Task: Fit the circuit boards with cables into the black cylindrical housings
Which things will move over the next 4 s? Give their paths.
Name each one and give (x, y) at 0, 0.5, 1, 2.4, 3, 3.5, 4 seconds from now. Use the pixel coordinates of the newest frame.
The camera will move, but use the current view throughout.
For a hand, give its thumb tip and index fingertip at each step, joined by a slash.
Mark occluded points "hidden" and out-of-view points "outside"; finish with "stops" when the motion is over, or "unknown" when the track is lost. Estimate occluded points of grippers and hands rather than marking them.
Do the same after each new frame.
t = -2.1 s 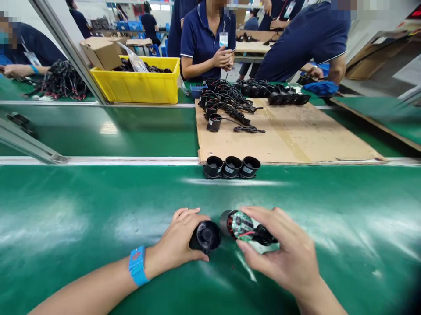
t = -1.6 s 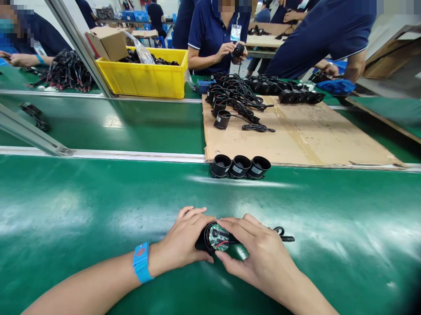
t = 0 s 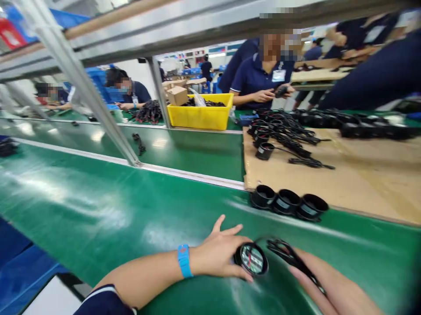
black cylindrical housing: (251, 258) (264, 264) (257, 257) (54, 275) (81, 283) (167, 304) (253, 276)
round circuit board with cable: (252, 258) (268, 265) (258, 258) (45, 282) (80, 284) (170, 306) (256, 280)
left hand: (262, 295)/(258, 248) (256, 294)/(256, 248) (251, 288)/(249, 247) (103, 263)/(86, 245) (126, 273)/(111, 246) (193, 285)/(189, 252) (217, 303)/(206, 230)
right hand: (295, 278)/(282, 260) (288, 267)/(277, 251) (285, 270)/(276, 257) (128, 276)/(125, 252) (161, 271)/(153, 247) outside/(197, 267) (243, 280)/(245, 255)

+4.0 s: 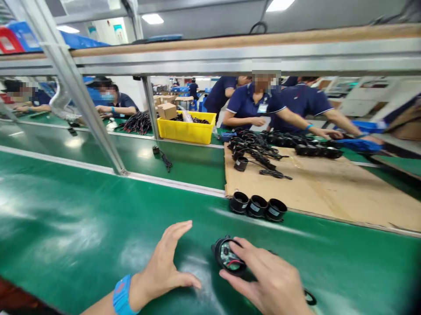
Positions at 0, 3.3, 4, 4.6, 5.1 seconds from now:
black cylindrical housing: (229, 255) (247, 170) stops
round circuit board with cable: (232, 256) (249, 167) stops
round circuit board with cable: (168, 164) (189, 202) (216, 272) (223, 296) (221, 292)
left hand: (202, 292)/(192, 227) (224, 217)/(232, 204) (229, 279)/(232, 250) (232, 280)/(233, 251) (233, 281)/(230, 249)
right hand: (224, 269)/(225, 247) (219, 248)/(221, 219) (238, 270)/(237, 252) (235, 269)/(233, 257) (236, 270)/(232, 254)

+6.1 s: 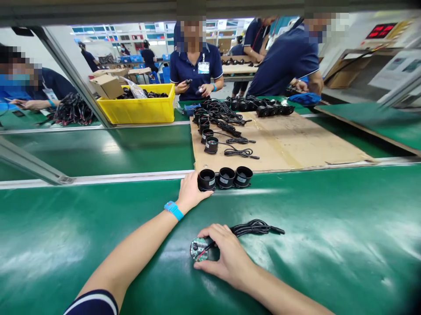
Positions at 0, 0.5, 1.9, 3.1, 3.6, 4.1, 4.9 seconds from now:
round circuit board with cable: (199, 249) (220, 244) (203, 242) (195, 242) (195, 230) (197, 232) (222, 239)
black cylindrical housing: (207, 180) (189, 242) (199, 242) (194, 243) (195, 238) (196, 233) (215, 237)
left hand: (211, 193)/(203, 176) (189, 262)/(197, 231) (171, 253)/(188, 207) (197, 263)/(200, 227) unknown
right hand: (196, 270)/(198, 243) (217, 259)/(218, 230) (199, 257)/(204, 233) (210, 245)/(210, 214) (207, 240)/(207, 210) (204, 255)/(204, 216) (194, 253)/(212, 219)

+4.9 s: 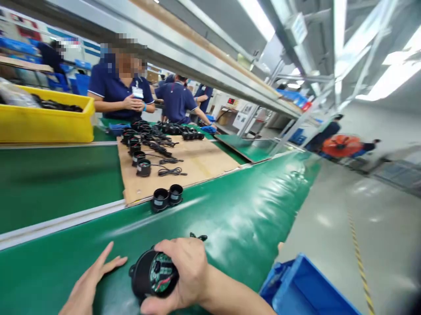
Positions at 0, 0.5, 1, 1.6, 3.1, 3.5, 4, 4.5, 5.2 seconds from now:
round circuit board with cable: (161, 272) (146, 263) (159, 258) (166, 258) hidden (141, 298) (141, 298) (137, 297) (135, 298)
black cylindrical housing: (153, 276) (144, 264) (155, 260) (162, 260) hidden (139, 301) (139, 298) (135, 299) (130, 304)
right hand: outside/(149, 254) (120, 298)/(137, 259) (144, 266)/(145, 251) (153, 263)/(144, 257) unknown

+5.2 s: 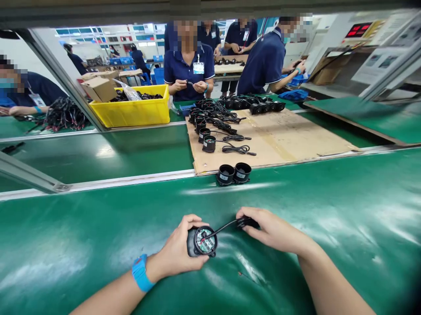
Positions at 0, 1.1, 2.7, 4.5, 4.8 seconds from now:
round circuit board with cable: (205, 241) (213, 154) (214, 147) stops
black cylindrical housing: (202, 242) (211, 157) (213, 152) stops
left hand: (206, 260)/(201, 221) (215, 162)/(213, 149) unknown
right hand: (246, 226)/(239, 226) (258, 153)/(257, 148) (308, 184)/(305, 181) unknown

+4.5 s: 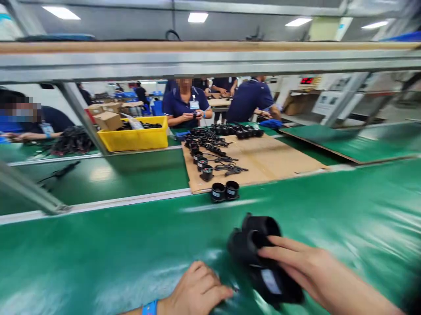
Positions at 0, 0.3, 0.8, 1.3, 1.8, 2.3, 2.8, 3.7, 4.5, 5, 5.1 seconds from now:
bunch of black cylindrical housings: hidden (174, 221) (175, 210) (187, 201) (187, 201) (187, 201) (187, 201) (187, 201) hidden hidden hidden
black cylindrical housing: hidden (184, 200) (182, 196) (186, 195) (187, 179) (201, 194) (200, 193) (197, 197) (195, 199) stops
left hand: (228, 314)/(234, 288) (191, 250)/(187, 235) (175, 199)/(176, 194) (192, 199)/(192, 188) (180, 179)/(178, 171) (191, 201)/(188, 192) (187, 198)/(188, 191) (197, 211)/(194, 189) (208, 215)/(193, 190) (209, 212)/(189, 192) (211, 215)/(188, 192)

